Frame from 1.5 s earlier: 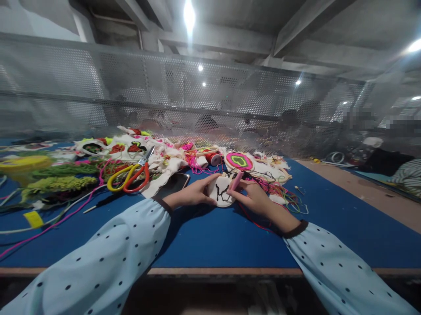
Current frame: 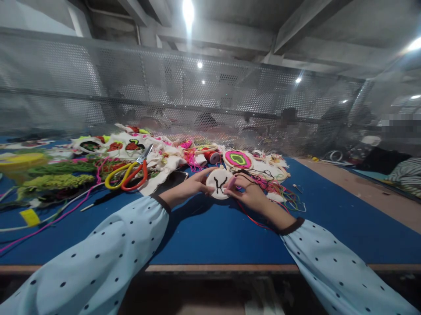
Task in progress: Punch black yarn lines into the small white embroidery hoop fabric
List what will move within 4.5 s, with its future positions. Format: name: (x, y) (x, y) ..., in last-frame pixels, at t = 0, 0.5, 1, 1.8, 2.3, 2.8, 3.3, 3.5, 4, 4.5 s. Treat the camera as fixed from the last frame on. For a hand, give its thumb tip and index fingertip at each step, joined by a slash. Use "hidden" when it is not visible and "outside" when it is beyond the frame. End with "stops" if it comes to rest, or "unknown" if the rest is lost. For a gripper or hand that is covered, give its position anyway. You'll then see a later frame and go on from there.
left hand: (217, 191)/(221, 170) (216, 194)/(220, 178) (215, 194)/(219, 177) (216, 194)/(219, 177) (217, 191)/(218, 173) (217, 188)/(216, 167) (217, 190)/(220, 178) stops

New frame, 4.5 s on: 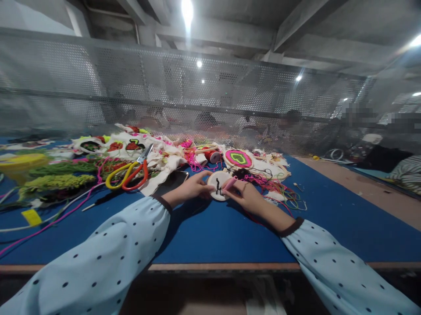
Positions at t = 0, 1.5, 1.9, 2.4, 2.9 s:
pink punch needle: (229, 185) (233, 176) (231, 179) (236, 173) (234, 177)
right hand: (224, 192)/(223, 192) (226, 186)/(226, 183) (226, 187)/(226, 184) (230, 181)/(229, 179) (227, 185)/(227, 181)

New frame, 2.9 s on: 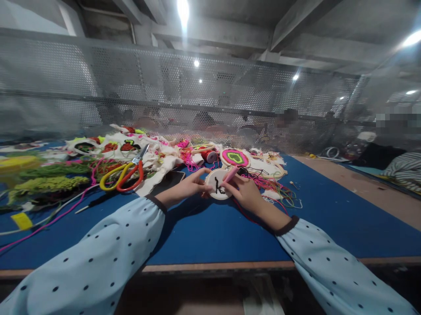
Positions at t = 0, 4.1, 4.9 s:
small white embroidery hoop: (218, 185) (219, 195) (219, 189)
left hand: (216, 188)/(216, 178) (217, 171)/(217, 182) (218, 181)/(216, 184)
right hand: (223, 184)/(222, 181) (217, 189)/(217, 191) (222, 187)/(218, 186)

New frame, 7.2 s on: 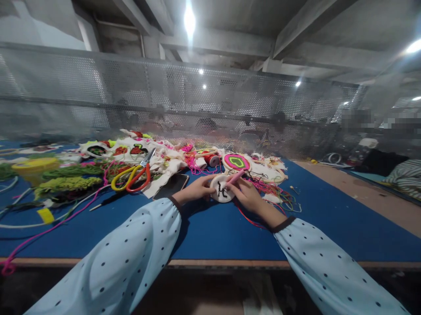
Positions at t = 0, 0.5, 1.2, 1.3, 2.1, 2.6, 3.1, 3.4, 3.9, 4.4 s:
pink punch needle: (235, 179) (235, 178) (228, 191) (226, 189) (229, 185) (233, 179) (226, 192) (234, 176) (229, 190) (237, 174)
right hand: (229, 186)/(226, 183) (229, 185)/(226, 183) (223, 193)/(221, 193) (223, 192)/(221, 192) (223, 191)/(222, 190) (226, 185)/(226, 184) (219, 192)/(220, 193) (226, 182)/(226, 181) (219, 192)/(220, 192) (227, 180)/(228, 181)

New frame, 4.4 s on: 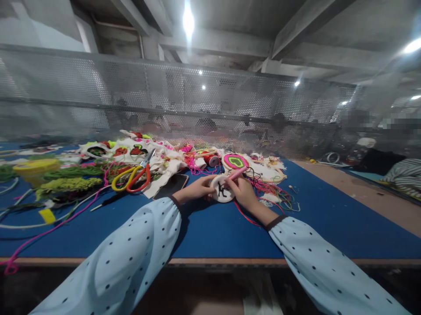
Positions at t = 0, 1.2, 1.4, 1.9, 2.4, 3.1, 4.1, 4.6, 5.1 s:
pink punch needle: (236, 174) (237, 175) (234, 177) (237, 176) (244, 176) (231, 186) (232, 181) (240, 176) (240, 177)
left hand: (219, 192)/(224, 178) (218, 193)/(225, 177) (218, 193)/(224, 176) (217, 193)/(223, 177) (217, 193)/(222, 178) (219, 194)/(225, 178) (218, 194)/(223, 178) (218, 194)/(220, 179) (217, 195)/(219, 186)
right hand: (227, 180)/(227, 181) (229, 179)/(227, 178) (227, 181)/(224, 181) (226, 181)/(225, 181) (230, 178)/(236, 184) (223, 186)/(227, 187) (225, 185)/(226, 185) (232, 179)/(231, 180) (230, 182)/(231, 182)

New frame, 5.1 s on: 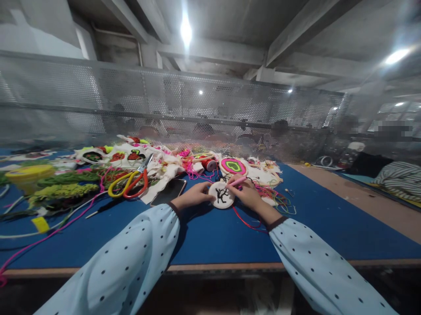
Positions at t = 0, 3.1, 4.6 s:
small white embroidery hoop: (222, 194) (216, 205) (216, 205)
pink punch needle: (237, 181) (221, 186) (203, 176)
scissors with yellow and orange handles: (134, 180) (221, 129) (254, 199)
left hand: (215, 200)/(217, 190) (219, 197)/(217, 199) (215, 179)/(215, 190)
right hand: (227, 186)/(229, 187) (218, 112)/(206, 128) (258, 207)/(258, 197)

